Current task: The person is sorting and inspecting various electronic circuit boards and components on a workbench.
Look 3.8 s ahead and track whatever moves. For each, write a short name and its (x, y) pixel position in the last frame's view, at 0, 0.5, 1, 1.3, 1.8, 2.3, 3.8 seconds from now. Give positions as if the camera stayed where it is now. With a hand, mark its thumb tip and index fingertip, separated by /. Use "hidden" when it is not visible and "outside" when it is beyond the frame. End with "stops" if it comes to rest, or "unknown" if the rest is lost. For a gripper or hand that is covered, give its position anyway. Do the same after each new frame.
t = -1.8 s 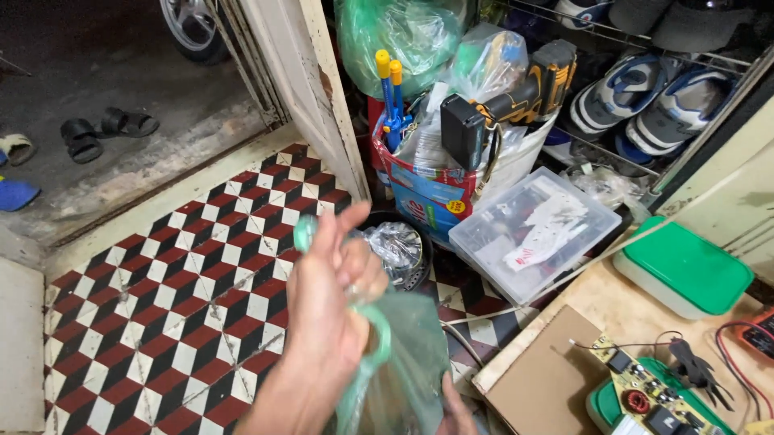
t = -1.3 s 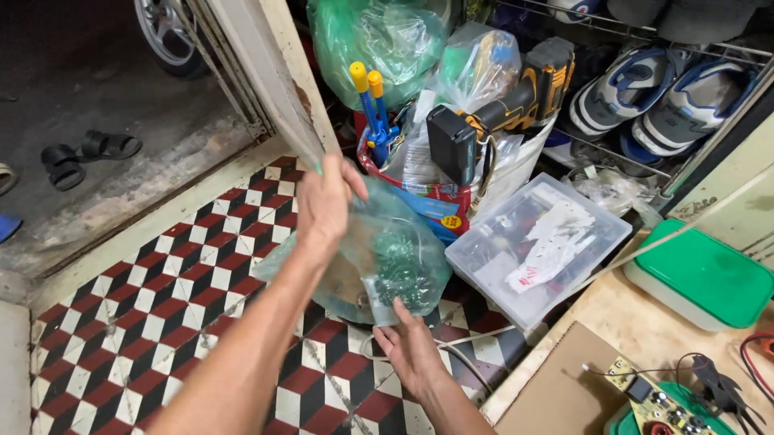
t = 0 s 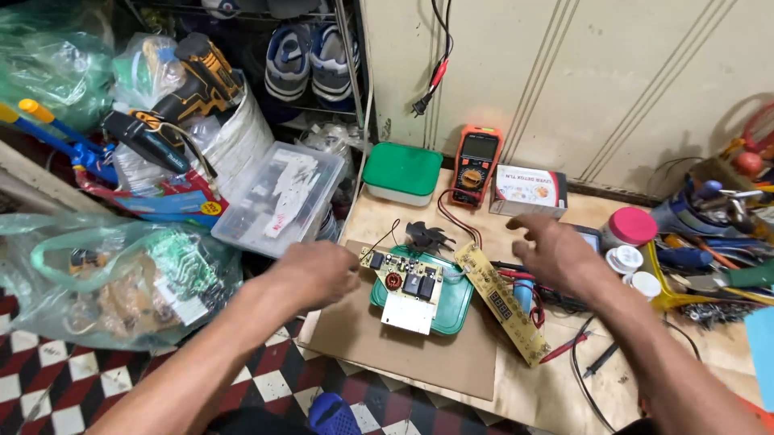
circuit board with silver heatsink: (409, 288) (409, 288) (409, 288) (409, 288) (400, 288) (409, 288) (426, 305)
left hand: (354, 284)/(348, 280) (354, 253)/(351, 243) (357, 263)/(353, 267) (356, 243)/(355, 251) (350, 240)/(351, 240) (365, 248)/(366, 250) (368, 277)/(371, 280)
right hand: (513, 248)/(513, 237) (528, 270)/(530, 255) (514, 274)/(515, 259) (464, 279)/(464, 264) (412, 306)/(404, 265) (423, 355)/(420, 307) (458, 342)/(460, 344)

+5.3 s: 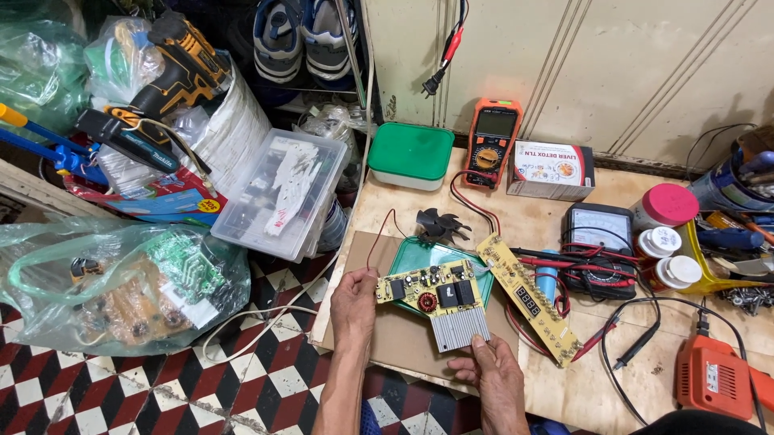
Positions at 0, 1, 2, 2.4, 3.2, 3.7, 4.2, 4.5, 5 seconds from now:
left hand: (374, 271)/(376, 272) (374, 271)/(377, 273) (419, 276)/(419, 269) (419, 275)/(413, 267) (426, 281)/(422, 275) (423, 272)/(421, 270) (419, 268)/(416, 266) (422, 268)/(419, 265) (395, 265)/(393, 262)
right hand: (476, 338)/(472, 335) (474, 338)/(470, 337) (471, 334)/(468, 338) (472, 333)/(467, 339) (471, 334)/(466, 338) (471, 335)/(465, 339) (473, 335)/(470, 338) (478, 334)/(482, 331) (477, 332)/(485, 326)

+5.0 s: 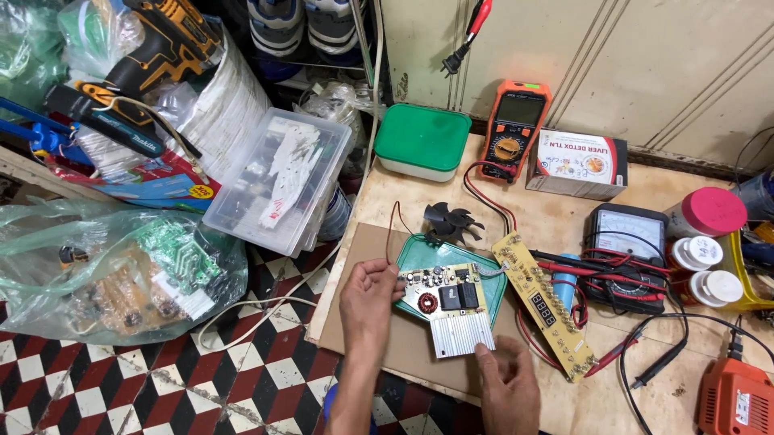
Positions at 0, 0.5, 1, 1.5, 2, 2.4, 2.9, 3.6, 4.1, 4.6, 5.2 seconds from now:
circuit board with silver heatsink: (446, 303) (438, 302) (444, 305) (430, 298) (429, 296) (415, 279) (422, 270) stops
small black fan with wire: (451, 222) (467, 231) stops
left hand: (397, 270)/(395, 265) (475, 344)/(473, 335) (449, 350)/(447, 347) (415, 339)/(404, 326) (420, 333)/(417, 326) (377, 298)/(384, 288) (375, 278)/(389, 273) (375, 283)/(385, 273) stops
right hand: (483, 347)/(493, 340) (497, 342)/(486, 333) (531, 249)/(533, 269) (529, 243)/(523, 260) (536, 247)/(534, 258) (542, 244)/(534, 250) (522, 260)/(512, 266) (523, 267)/(515, 274) (520, 270)/(515, 277) (517, 272)/(513, 280) (513, 274)/(511, 283)

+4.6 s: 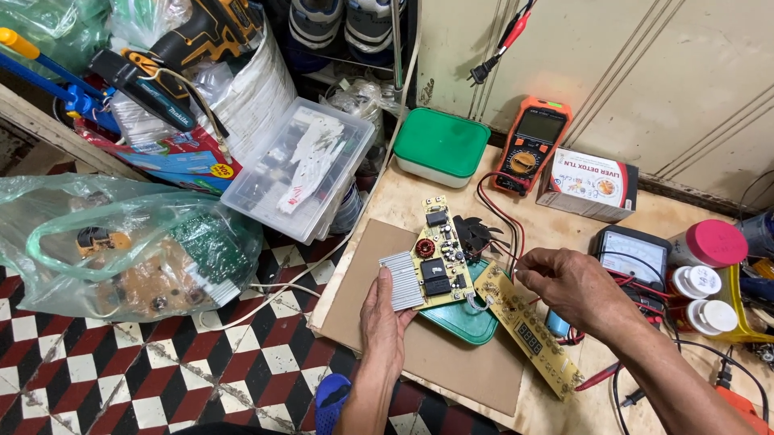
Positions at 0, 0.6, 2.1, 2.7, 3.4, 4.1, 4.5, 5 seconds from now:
circuit board with silver heatsink: (429, 267) (430, 267) (433, 267) (434, 270) (434, 270) (433, 272) (431, 287) (441, 291)
left hand: (384, 275)/(393, 267) (384, 275)/(393, 266) (387, 275)/(398, 268) (388, 277)/(398, 269) (388, 277)/(398, 269) (388, 278)/(399, 270) (393, 286)/(406, 301) (441, 261)/(443, 254)
right hand: (523, 276)/(518, 283) (519, 277)/(516, 285) (509, 276)/(506, 279) (506, 276)/(501, 276) (494, 266)/(490, 276) (485, 254)/(480, 266) (476, 253)/(470, 261) (460, 254)/(452, 257)

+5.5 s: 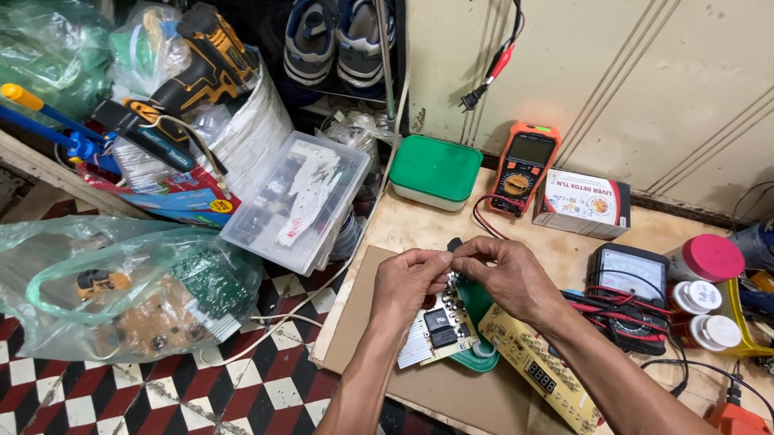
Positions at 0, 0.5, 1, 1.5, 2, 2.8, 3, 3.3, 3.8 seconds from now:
left hand: (449, 259)/(446, 257) (459, 245)/(459, 243) (458, 261)/(458, 254) (403, 277)/(398, 266) (397, 332)/(390, 322) stops
right hand: (452, 262)/(447, 256) (468, 241)/(460, 255) (462, 263)/(459, 261) (457, 288)/(456, 294) stops

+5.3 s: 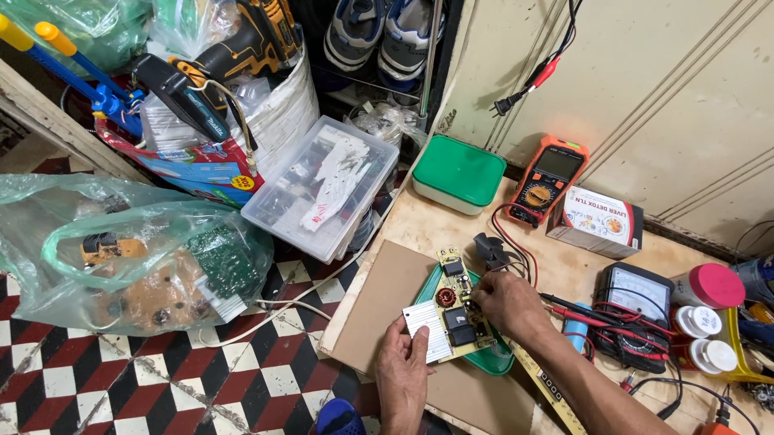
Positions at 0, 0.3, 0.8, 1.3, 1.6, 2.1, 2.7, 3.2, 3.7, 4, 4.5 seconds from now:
circuit board with silver heatsink: (450, 313) (449, 312) (448, 313) (461, 305) (464, 312) (464, 313) (472, 321) (467, 328) (476, 333) stops
long yellow display circuit board: (547, 382) (545, 387) (546, 389) (547, 391) (551, 395) (577, 400) (619, 408) stops
left hand: (423, 330)/(404, 317) (424, 330)/(405, 317) (422, 329)/(406, 317) (457, 315)/(451, 294) (464, 305)/(466, 290) (462, 304)/(463, 296) (468, 307)/(471, 296) (464, 296)/(462, 297) (483, 315)/(471, 297) (481, 305)/(475, 303) (486, 296)/(479, 291)
right hand: (475, 291)/(477, 299) (476, 290)/(482, 300) (476, 294)/(480, 299) (481, 294)/(478, 302) (484, 297)/(475, 279) (483, 300)/(467, 278) (520, 290)/(508, 290) (492, 369)/(488, 361) (490, 369)/(486, 362) (491, 370)/(487, 363) (500, 353)/(491, 349)

